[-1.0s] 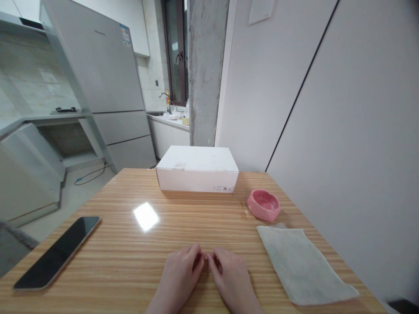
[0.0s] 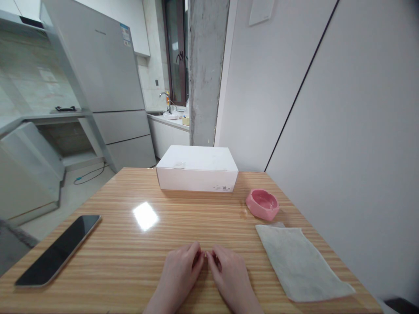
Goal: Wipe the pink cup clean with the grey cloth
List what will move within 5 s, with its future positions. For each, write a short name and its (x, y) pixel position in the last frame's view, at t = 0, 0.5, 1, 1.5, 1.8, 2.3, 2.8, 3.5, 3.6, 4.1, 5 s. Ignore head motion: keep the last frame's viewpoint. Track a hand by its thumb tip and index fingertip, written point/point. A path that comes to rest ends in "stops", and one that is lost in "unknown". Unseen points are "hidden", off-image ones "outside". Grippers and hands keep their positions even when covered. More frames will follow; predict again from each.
pink cup: (263, 204) (263, 204) (263, 204) (261, 203) (198, 195) (158, 196) stops
grey cloth: (301, 263) (301, 263) (301, 263) (301, 263) (301, 263) (301, 263) (301, 263) (189, 266) (163, 265) (122, 264) (114, 267)
left hand: (199, 252)/(199, 261) (199, 252)/(198, 261) (272, 225)/(259, 194) (270, 215)/(254, 187) (204, 204)/(189, 177) (163, 200)/(147, 185) (166, 202)/(155, 188) (177, 257)/(180, 242) (156, 256)/(159, 240) (109, 256)/(111, 241) (197, 255)/(197, 265)
right hand: (211, 254)/(211, 266) (211, 254)/(210, 265) (213, 256)/(211, 264) (214, 256)/(213, 262) (211, 252)/(212, 265) (214, 253)/(216, 267) (287, 294)/(288, 277) (245, 290)/(242, 282) (253, 284)/(249, 276) (262, 269)/(261, 267) (218, 256)/(219, 268)

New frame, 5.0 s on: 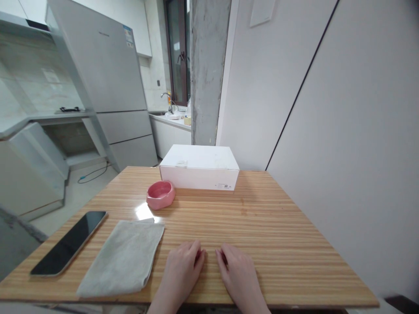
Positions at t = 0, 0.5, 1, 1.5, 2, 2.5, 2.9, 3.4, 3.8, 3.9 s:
pink cup: (160, 194) (160, 194) (160, 194) (160, 194) (160, 194) (160, 194) (160, 194) (162, 194) (195, 196) (201, 197)
left hand: (200, 250)/(200, 259) (200, 249)/(199, 258) (201, 251)/(201, 258) (200, 251)/(201, 258) (200, 253)/(203, 257) (202, 248)/(204, 249) (184, 207)/(180, 186) (173, 195)/(161, 181) (204, 203)/(195, 182) (210, 203)/(202, 182)

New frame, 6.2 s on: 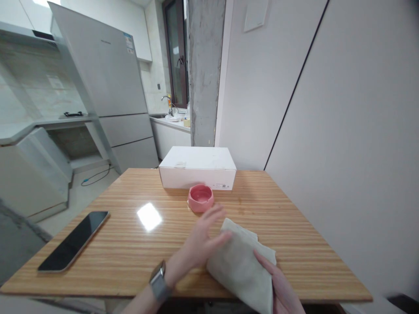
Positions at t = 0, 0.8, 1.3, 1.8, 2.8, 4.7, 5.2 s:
pink cup: (201, 198) (206, 197) (213, 207) (200, 206) (199, 213) (197, 221) (206, 208)
grey cloth: (242, 263) (225, 189) (224, 189) (206, 204) (211, 208) (211, 220) (220, 206)
left hand: (230, 236)/(228, 212) (214, 210)/(202, 185) (203, 193)/(214, 195) (198, 192)/(205, 198) (199, 194)/(203, 195) (205, 201)/(210, 199) (206, 203)/(211, 198)
right hand: (250, 251)/(241, 248) (223, 188)/(222, 186) (226, 200)/(223, 193) (203, 230)/(194, 210) (204, 231)/(196, 217) (204, 237)/(197, 225) (216, 224)/(208, 218)

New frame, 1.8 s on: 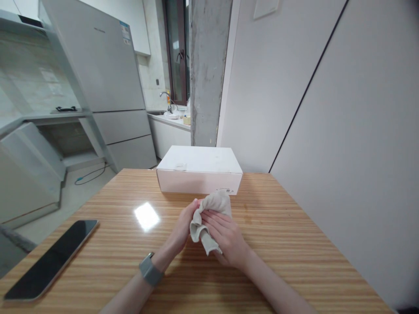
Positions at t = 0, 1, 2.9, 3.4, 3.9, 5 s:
pink cup: (204, 218) (202, 226) (199, 236) (211, 220) (201, 233) (206, 228)
grey cloth: (212, 218) (217, 224) (215, 238) (228, 223) (218, 236) (223, 228)
left hand: (201, 200)/(208, 207) (202, 203)/(206, 204) (209, 212)/(214, 208) (211, 215)/(215, 207) (205, 208)/(214, 217) (203, 203)/(218, 211)
right hand: (208, 248)/(196, 223) (208, 250)/(198, 230) (208, 257)/(200, 240) (224, 244)/(212, 233) (211, 254)/(203, 240) (218, 252)/(209, 238)

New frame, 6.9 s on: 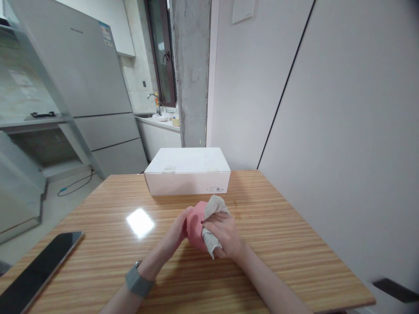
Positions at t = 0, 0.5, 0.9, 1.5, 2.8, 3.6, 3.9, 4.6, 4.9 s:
pink cup: (198, 225) (197, 229) (202, 223) (193, 234) (194, 237) (200, 225) (192, 231) (194, 229) (200, 226)
grey cloth: (215, 223) (212, 225) (218, 220) (209, 236) (210, 238) (215, 227) (208, 235) (209, 233) (214, 231)
left hand: (194, 206)/(206, 211) (196, 210)/(205, 208) (199, 213)/(207, 209) (197, 211)/(205, 213) (199, 214)/(208, 214) (197, 211)/(206, 214) (195, 208)/(202, 213) (200, 211)/(208, 214) (201, 215)/(207, 213)
right hand: (209, 251)/(199, 231) (207, 245)/(202, 240) (212, 237)/(207, 235) (199, 253)/(194, 246) (202, 253)/(200, 249) (209, 245)/(203, 238) (201, 250)/(198, 244) (201, 248)/(197, 243) (206, 247)/(200, 237)

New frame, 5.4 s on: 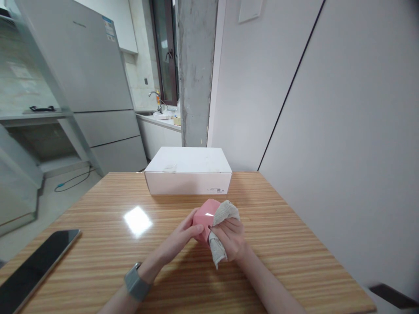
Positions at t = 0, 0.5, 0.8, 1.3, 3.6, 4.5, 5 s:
pink cup: (207, 222) (207, 223) (207, 224) (200, 216) (200, 228) (198, 219) (201, 227)
grey cloth: (222, 229) (214, 238) (223, 225) (223, 211) hidden (213, 208) (212, 208)
right hand: (215, 248)/(205, 230) (205, 254)/(198, 243) (218, 243)/(208, 231) (227, 202)/(223, 201) unknown

